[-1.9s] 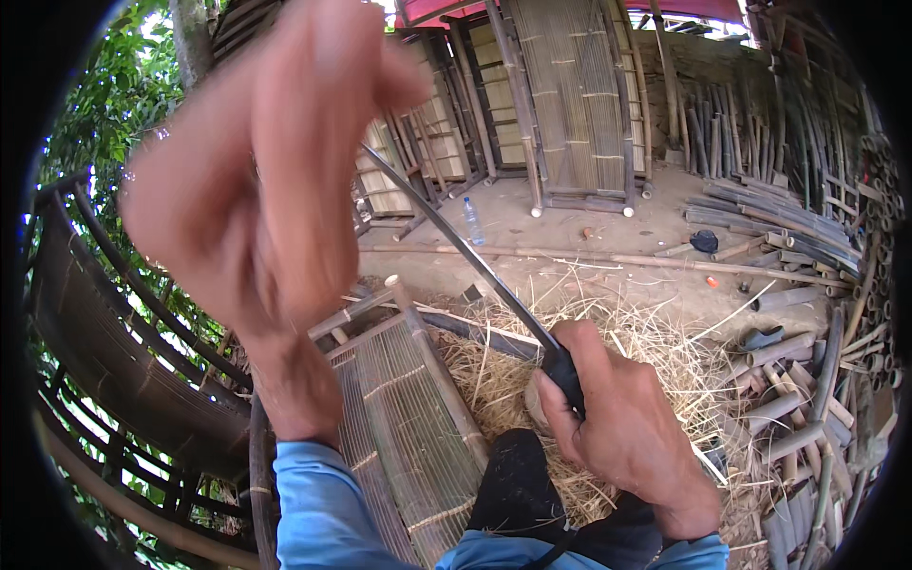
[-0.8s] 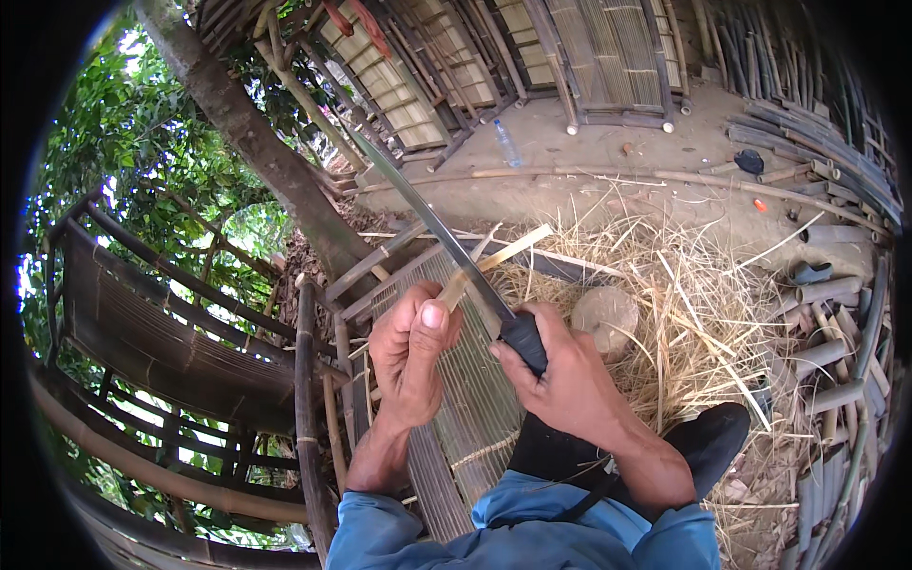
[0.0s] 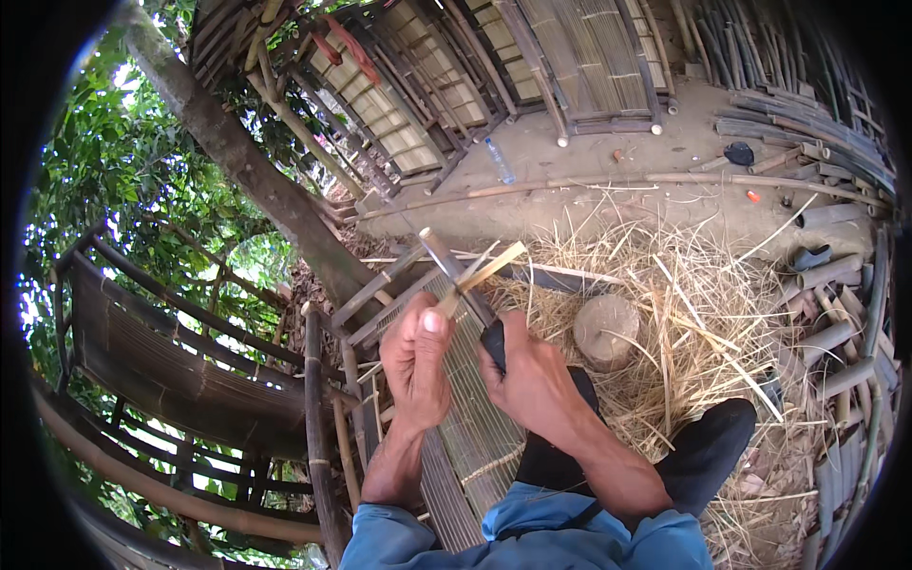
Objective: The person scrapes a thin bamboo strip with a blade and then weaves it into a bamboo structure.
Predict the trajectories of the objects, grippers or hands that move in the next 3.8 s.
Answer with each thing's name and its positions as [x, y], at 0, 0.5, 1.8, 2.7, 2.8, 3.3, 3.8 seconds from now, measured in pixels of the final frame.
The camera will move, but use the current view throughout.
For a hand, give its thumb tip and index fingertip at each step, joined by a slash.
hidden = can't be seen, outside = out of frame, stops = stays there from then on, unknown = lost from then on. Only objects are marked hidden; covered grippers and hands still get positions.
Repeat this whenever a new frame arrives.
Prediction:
machete with black handle: [445, 266] [449, 250] [488, 262] [482, 265] [469, 278] [421, 285] [465, 226]
long thin bamboo strip: [470, 279] [486, 265] [465, 204] [452, 230] [446, 240] [438, 229] [355, 180]
left hand: [430, 312]/[441, 344] [432, 306]/[447, 334] [381, 232]/[410, 243] [393, 249]/[416, 262] [381, 254]/[408, 267] [359, 243]/[387, 271] [207, 177]/[239, 162]
right hand: [485, 351]/[504, 325] [492, 355]/[517, 324] [511, 283]/[524, 278] [493, 285]/[502, 279] [481, 292]/[490, 285] [478, 286]/[484, 276] [487, 244]/[498, 233]

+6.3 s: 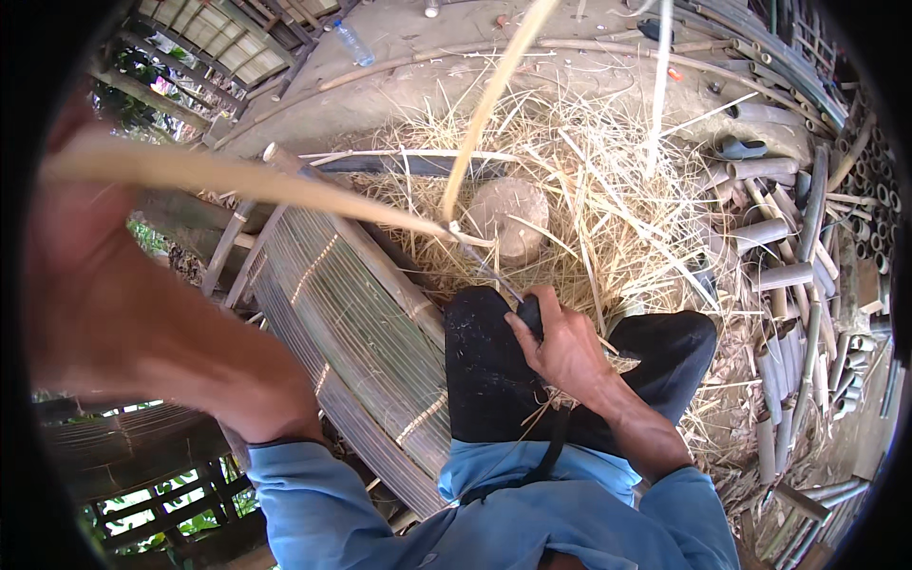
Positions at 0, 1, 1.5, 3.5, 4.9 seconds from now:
machete with black handle: [492, 274] [518, 123] [449, 143] [525, 245] [518, 232]
long thin bamboo strip: [306, 192] [508, 157] [492, 144] hidden hidden
left hand: [157, 3]/[193, 39] outside [162, 17]/[263, 48] unknown
right hand: [516, 320]/[536, 296] [537, 251]/[564, 219] [513, 268]/[550, 232] [539, 270]/[551, 263] [529, 264]/[541, 261]

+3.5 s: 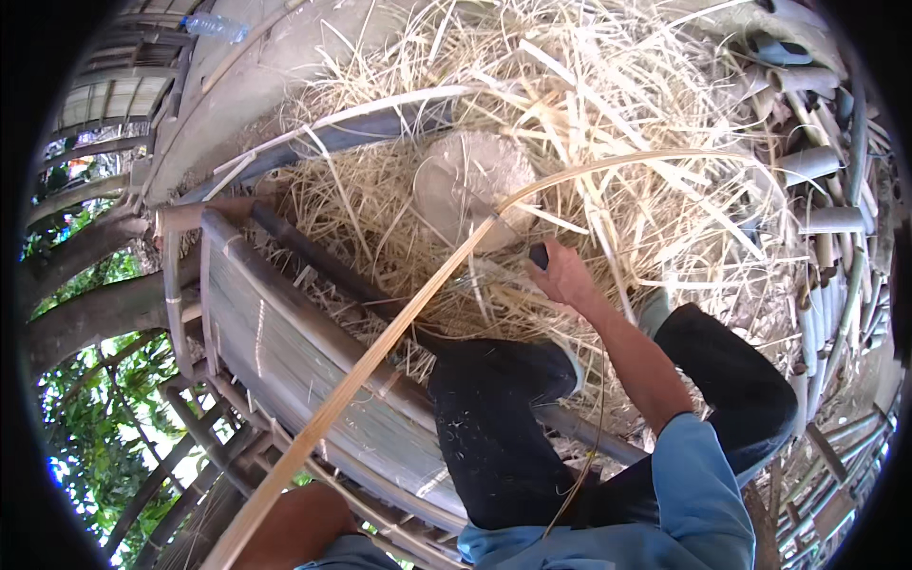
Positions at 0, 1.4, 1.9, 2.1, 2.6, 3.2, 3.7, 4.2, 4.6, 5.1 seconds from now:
machete with black handle: [506, 224] [490, 215] [469, 229] [500, 215] [544, 150] [318, 541] [338, 537] [359, 453] [496, 259] [465, 356]
long thin bamboo strip: hidden hidden hidden [445, 296] [328, 450] outside outside [334, 555] [337, 456] [330, 564]
right hand: [532, 257]/[546, 241] [515, 262]/[532, 250] [511, 281]/[531, 261] [528, 267]/[541, 261] [575, 248]/[585, 235] [460, 566]/[452, 560] [463, 548]/[467, 545] [476, 478]/[479, 473] [546, 282]/[550, 271] [503, 397]/[516, 386]

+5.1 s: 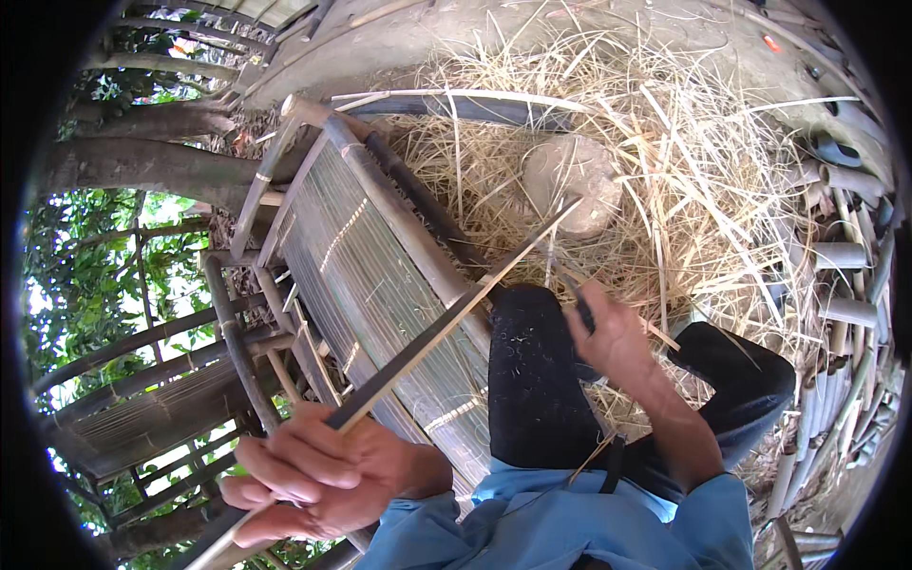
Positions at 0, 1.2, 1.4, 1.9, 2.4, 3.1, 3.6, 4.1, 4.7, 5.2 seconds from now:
machete with black handle: [553, 268] [458, 301] [415, 355] [536, 245] [591, 232] [453, 297] [597, 229] [566, 272] [408, 351] [527, 232]
long thin bamboo strip: [413, 353] [446, 351] [439, 344] [458, 321] [416, 340] [425, 355] [425, 334] [392, 396] [417, 386] [453, 309]
left hand: [236, 539]/[274, 506] [273, 557]/[326, 525] [259, 536]/[310, 512] [255, 536]/[303, 513] [230, 523]/[229, 476] [259, 520]/[269, 492] [250, 523]/[249, 481] [264, 544]/[286, 499] [282, 563]/[300, 519] [235, 538]/[254, 503]
right hand: [570, 312]/[584, 303] [540, 353]/[548, 344] [533, 367]/[544, 363] [581, 289]/[584, 279] [618, 270]/[623, 261] [539, 348]/[550, 341] [626, 274]/[628, 262] [587, 305]/[595, 291] [527, 381]/[535, 373] [568, 285]/[576, 276]

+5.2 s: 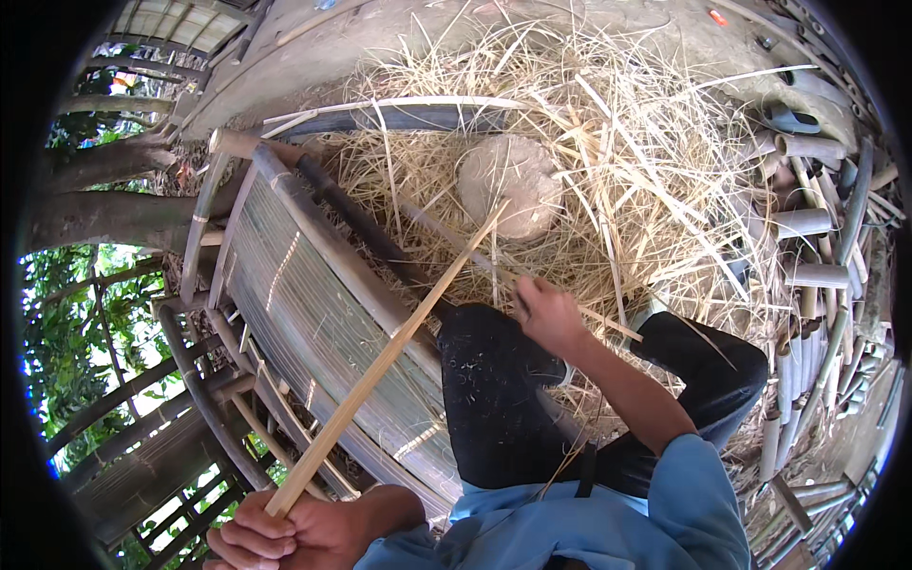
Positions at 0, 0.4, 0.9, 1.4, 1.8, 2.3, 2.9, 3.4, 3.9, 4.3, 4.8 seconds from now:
machete with black handle: [463, 249] [538, 230] [622, 164] [562, 148] [434, 353] [539, 225] [495, 427] [719, 72] [502, 410] [675, 116] [489, 451]
long thin bamboo strip: [382, 363] [370, 334] [238, 2] [117, 266] [412, 269] [537, 177] [568, 287] [602, 324] [531, 329] [565, 348] [500, 372]
left hand: outside outside/[175, 544] [379, 156]/[363, 113] [307, 453]/[286, 407] [455, 464]/[455, 438] [477, 480]/[476, 461] [500, 483]/[507, 448] [486, 526]/[496, 507] [499, 486]/[502, 455] [479, 529]/[479, 507] [492, 479]/[492, 449]
right hand: [512, 299]/[520, 289] [564, 275]/[569, 265] [646, 240]/[659, 241] [640, 320]/[643, 296] [528, 453]/[611, 383] [618, 328]/[656, 266] [542, 466]/[586, 411] [755, 150]/[745, 170] [553, 446]/[591, 413] [721, 194]/[726, 208] [530, 472]/[568, 437]

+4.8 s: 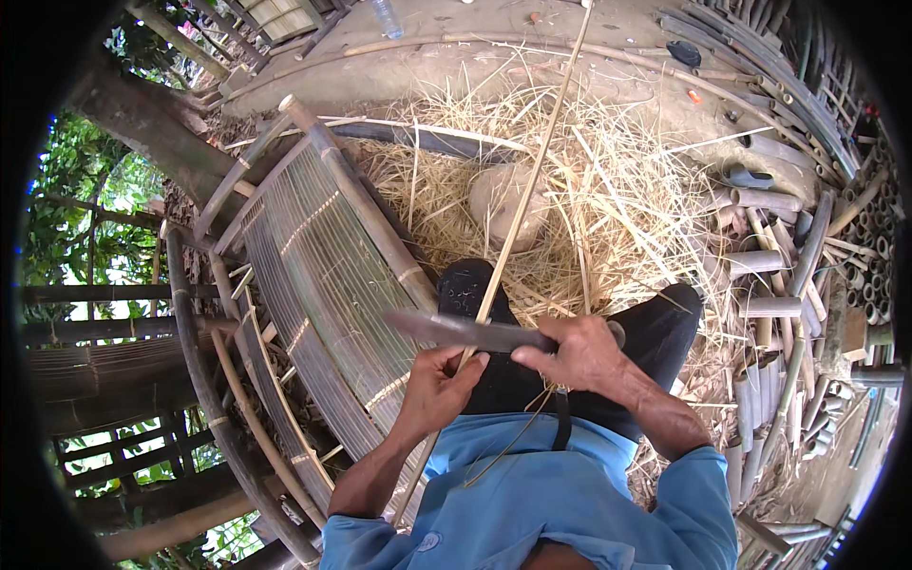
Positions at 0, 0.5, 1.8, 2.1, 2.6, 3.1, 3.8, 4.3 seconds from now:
machete with black handle: [484, 335] [578, 173] [508, 289] [528, 238] [547, 235] [635, 147] [480, 325] [522, 266]
long thin bamboo strip: [506, 254] [530, 246] [518, 239] [520, 245] [524, 248] [515, 291] [502, 239] [513, 262]
left hand: [483, 363]/[486, 337] [463, 416]/[467, 395] [471, 363]/[477, 350] [466, 374]/[471, 360] [431, 426]/[436, 416] [413, 428]/[414, 422] [463, 364]/[466, 344] [473, 374]/[479, 356]
right hand: [520, 349]/[550, 336] [605, 210]/[621, 224] [541, 313]/[566, 302] [557, 270]/[575, 272] [580, 241]/[593, 245] [656, 181]/[667, 204] [511, 343]/[538, 321] [550, 297]/[569, 295]

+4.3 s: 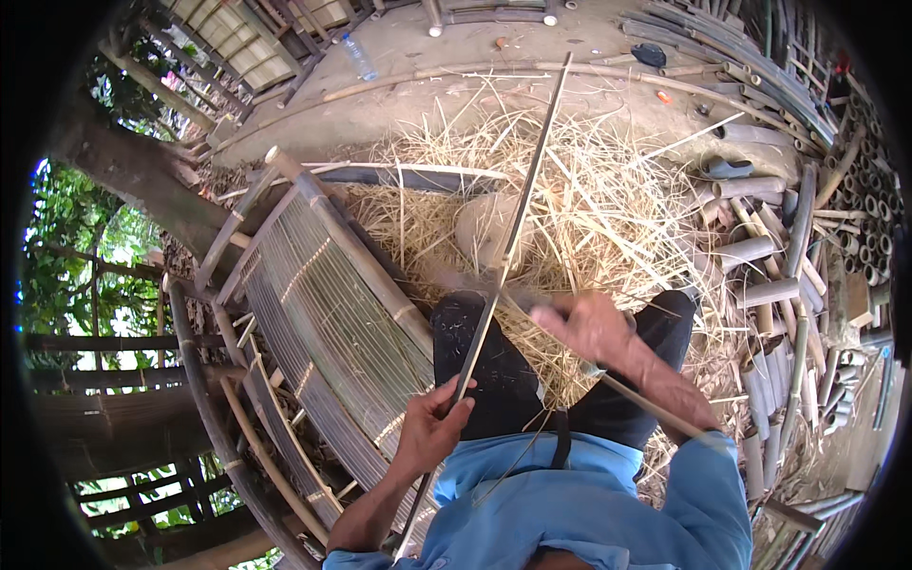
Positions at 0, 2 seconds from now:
machete with black handle: [506, 295] [555, 210]
long thin bamboo strip: [496, 292] [515, 289]
left hand: [469, 402]/[473, 384] [445, 466]/[455, 452]
right hand: [534, 321]/[555, 316] [583, 240]/[599, 248]

